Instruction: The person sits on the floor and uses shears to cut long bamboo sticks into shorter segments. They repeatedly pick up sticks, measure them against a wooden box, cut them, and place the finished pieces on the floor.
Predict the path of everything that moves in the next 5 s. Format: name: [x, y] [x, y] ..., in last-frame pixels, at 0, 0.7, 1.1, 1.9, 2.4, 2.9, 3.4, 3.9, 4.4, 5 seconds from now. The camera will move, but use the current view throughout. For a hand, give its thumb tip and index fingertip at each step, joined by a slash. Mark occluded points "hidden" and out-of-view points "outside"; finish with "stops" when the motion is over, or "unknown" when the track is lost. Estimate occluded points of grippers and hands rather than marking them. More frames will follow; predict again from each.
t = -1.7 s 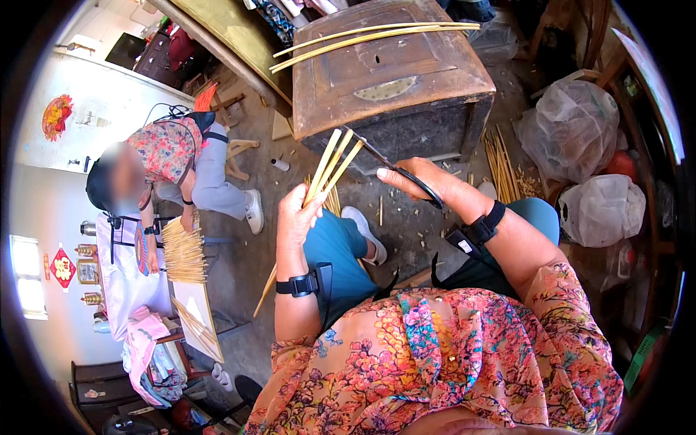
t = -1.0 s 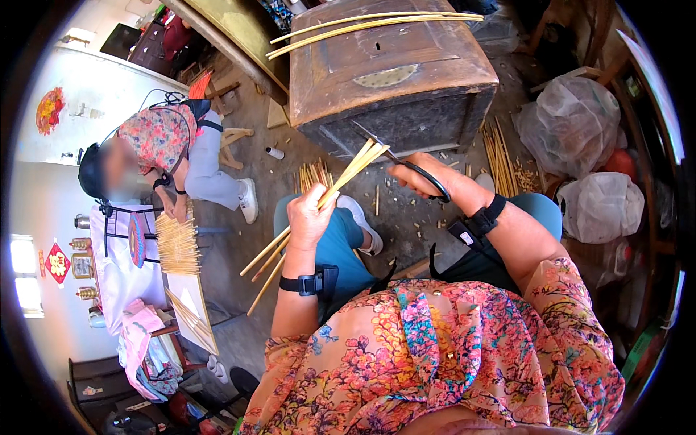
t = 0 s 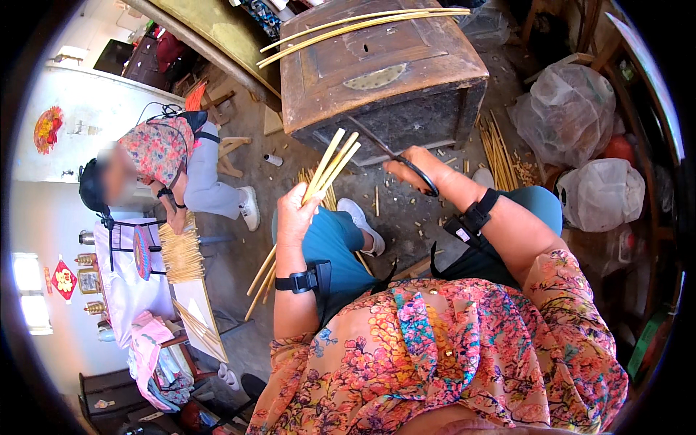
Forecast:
black-handled shears: [394, 157] [386, 159] [385, 162] [388, 163] [398, 136] [388, 129] [391, 131] [390, 130] [386, 134] [393, 126]
pair of bamboo sticks: [299, 213] [297, 208] [299, 216] [299, 212] [300, 209] [309, 208] [313, 217] [310, 221] [304, 223] [320, 204]
single bamboo stick: [298, 210] [294, 205] [296, 210] [297, 208] [297, 205] [306, 206] [309, 212] [307, 220] [274, 178] [306, 98]
left hand: [321, 193]/[316, 199] [312, 181]/[318, 189] [319, 187]/[316, 192] [321, 188]/[314, 182] [315, 184]/[316, 187] [325, 189]/[327, 193] [334, 194]/[333, 192] [336, 201]/[332, 187] [301, 148]/[297, 135] [346, 85]/[353, 68]
right hand: [385, 165]/[404, 180] [375, 164]/[395, 183] [375, 167]/[395, 182] [373, 167]/[399, 176] [382, 147]/[400, 157] [377, 149]/[376, 148] [375, 146]/[377, 154] [376, 149]/[378, 156] [374, 152]/[376, 159] [379, 147]/[382, 152]

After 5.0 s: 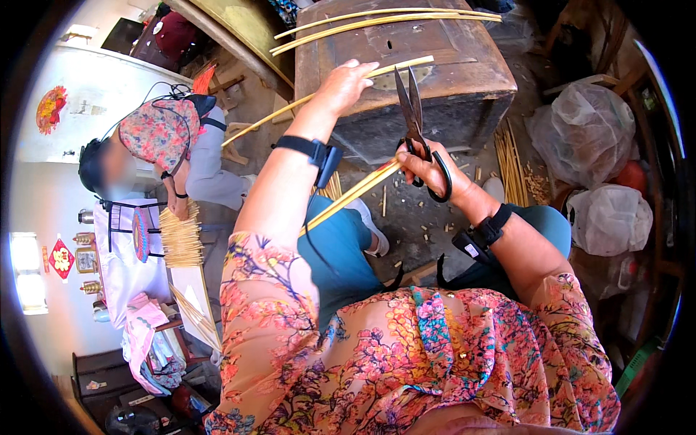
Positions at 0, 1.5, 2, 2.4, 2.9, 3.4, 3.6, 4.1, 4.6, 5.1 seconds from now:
black-handled shears: [415, 134] [414, 129] [412, 139] [411, 136] [397, 171] [399, 172] [399, 172] [400, 174] stops
pair of bamboo sticks: [332, 209] [319, 214] [313, 227] [315, 222] [306, 217] [307, 219] [307, 221] [308, 221] [307, 223] [309, 227]
single bamboo stick: [324, 92] [341, 84] stops
left hand: [368, 83]/[376, 66] [380, 153]/[380, 132] [388, 179]/[378, 173] [376, 174]/[369, 167] [359, 166]/[350, 155] [360, 168]/[354, 151] [362, 169]/[357, 153] [365, 174]/[362, 157] [365, 176]/[362, 159] [372, 180]/[369, 165]
right hand: [399, 154]/[401, 159] [398, 150]/[398, 154] [396, 160]/[396, 164] [395, 154]/[397, 163] [385, 187]/[404, 185] [387, 189]/[406, 182] [387, 189]/[407, 183] [387, 192]/[407, 187] [393, 192]/[407, 195] [395, 188]/[405, 189]

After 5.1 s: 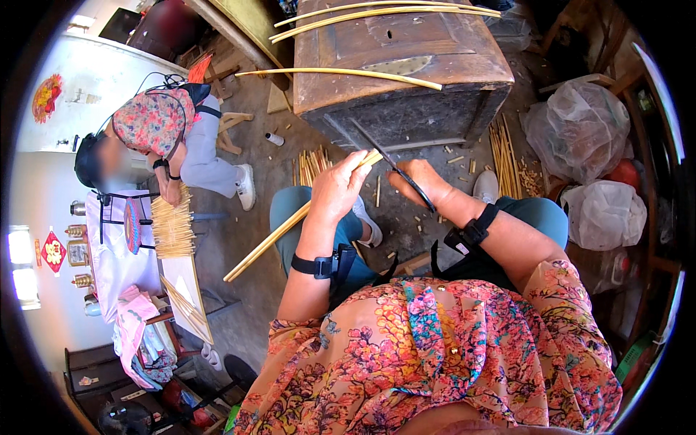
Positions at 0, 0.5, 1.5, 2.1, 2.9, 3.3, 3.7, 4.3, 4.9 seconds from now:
black-handled shears: [395, 167] [405, 138] [420, 125] [413, 136] [414, 135] [403, 144] [397, 144] [405, 160] [398, 154]
pair of bamboo sticks: [302, 213] [310, 212] [297, 219] [292, 206] [211, 186] [202, 155] [237, 154] [276, 186] [284, 191]
left hand: [367, 166]/[364, 152] [370, 175]/[366, 162] [326, 214]/[321, 206] [229, 227]/[241, 212] [174, 189]/[176, 154] [210, 146]/[216, 119] [251, 146]/[252, 126] [285, 176]/[288, 160] [290, 183]/[294, 161]
right hand: [390, 176]/[400, 178] [388, 165]/[389, 153] [401, 144]/[399, 146] [394, 155]/[391, 156] [403, 152]/[403, 151] [394, 153]/[401, 148] [391, 157]/[404, 150] [387, 183]/[402, 149] [386, 169]/[413, 170]

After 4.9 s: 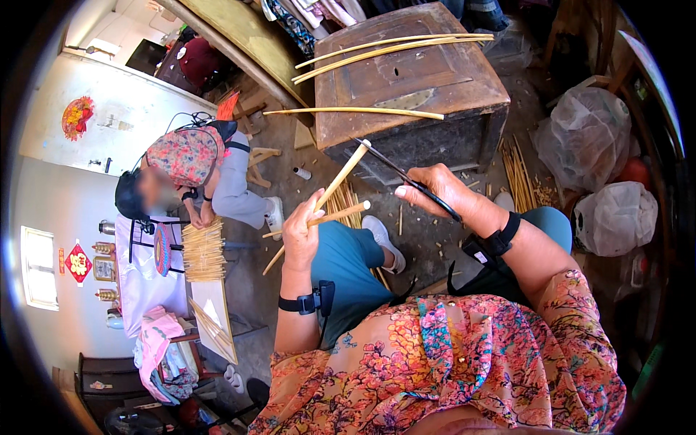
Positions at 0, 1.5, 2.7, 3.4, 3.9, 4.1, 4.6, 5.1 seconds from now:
black-handled shears: [408, 179] [404, 193] [400, 202] [406, 173] [406, 165] [407, 166] [442, 127] [441, 126]
pair of bamboo sticks: [311, 215] [335, 203] [343, 225] [332, 220] [356, 213] [358, 213] [362, 210] [363, 210]
left hand: [316, 208]/[319, 189] [347, 194]/[340, 172] [356, 209]/[360, 186] [351, 206]/[354, 199] [379, 209]/[380, 207] [382, 205]/[383, 204] [362, 206]/[369, 218] [358, 206]/[364, 225]
right hand: [398, 192]/[423, 193] [392, 204]/[419, 201] [400, 208]/[413, 211] [395, 193]/[403, 192] [388, 192]/[388, 186] [388, 193]/[388, 187] [413, 149]/[412, 143] [414, 154]/[411, 143]

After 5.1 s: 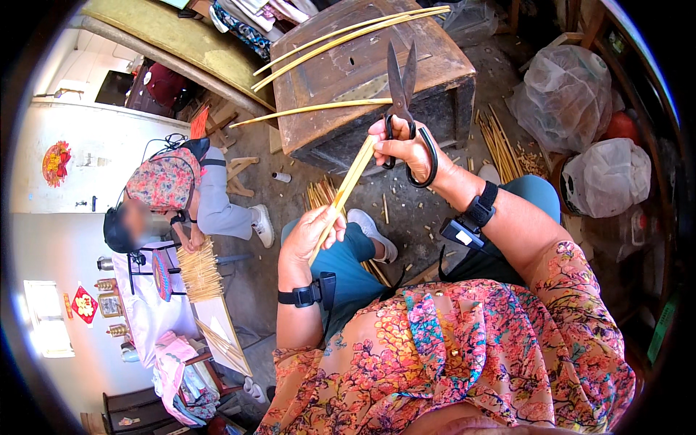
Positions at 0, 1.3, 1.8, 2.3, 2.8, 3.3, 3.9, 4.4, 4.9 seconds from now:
black-handled shears: [401, 111] [380, 140] [381, 138] [380, 145] [388, 137] [389, 142] [399, 139] [398, 167] [395, 186]
pair of bamboo sticks: [335, 211] [239, 226] [268, 224] [283, 221] [282, 224] [281, 229] [194, 264] [329, 242] [339, 232]
left hand: [331, 206]/[341, 224] [149, 275]/[160, 267] [188, 261]/[193, 255] [212, 254]/[218, 253] [230, 247]/[234, 251] [227, 260]/[233, 251] [172, 246]/[181, 241] [329, 234]/[329, 240] [339, 228]/[334, 228]
right hand: [377, 145]/[373, 134] [368, 171]/[365, 160] [370, 179]/[359, 164] [367, 182]/[361, 167] [371, 165]/[374, 167] [376, 162]/[378, 167] [387, 159]/[389, 159] [395, 188]/[398, 182] [390, 199]/[391, 190]

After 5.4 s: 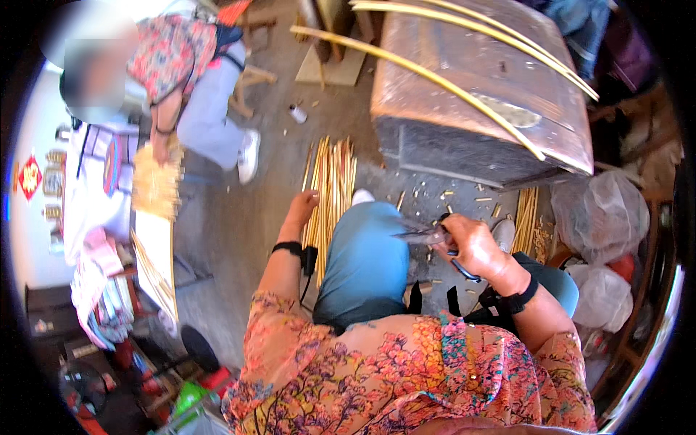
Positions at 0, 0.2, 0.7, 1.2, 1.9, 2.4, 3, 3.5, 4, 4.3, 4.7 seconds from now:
black-handled shears: [433, 235] [433, 231] [438, 221] [483, 197] [541, 186] [539, 201] [509, 205] [466, 222] [468, 223] [467, 226] [459, 230]
single bamboo stick: [435, 76] [435, 76] [442, 84] [426, 98] [403, 234] [402, 233] [404, 256] [411, 248] [411, 252] [414, 256] [412, 261]
left hand: [315, 198]/[316, 193] [314, 158]/[317, 149] [436, 95]/[452, 73] [443, 92]/[440, 89] [388, 213]/[393, 213] [379, 209]/[383, 204] [467, 221]/[470, 205] [447, 209]/[452, 199] [445, 219]/[452, 204] [448, 225]/[456, 210] [449, 229]/[452, 218]
right hand: [439, 247]/[444, 229] [436, 244]/[444, 223] [441, 233]/[456, 216] [473, 203]/[488, 198] [515, 207]/[511, 196] [515, 223]/[514, 216] [487, 226]/[493, 217] [457, 259]/[475, 219] [458, 261]/[480, 216] [457, 256]/[478, 219] [457, 249]/[473, 228]

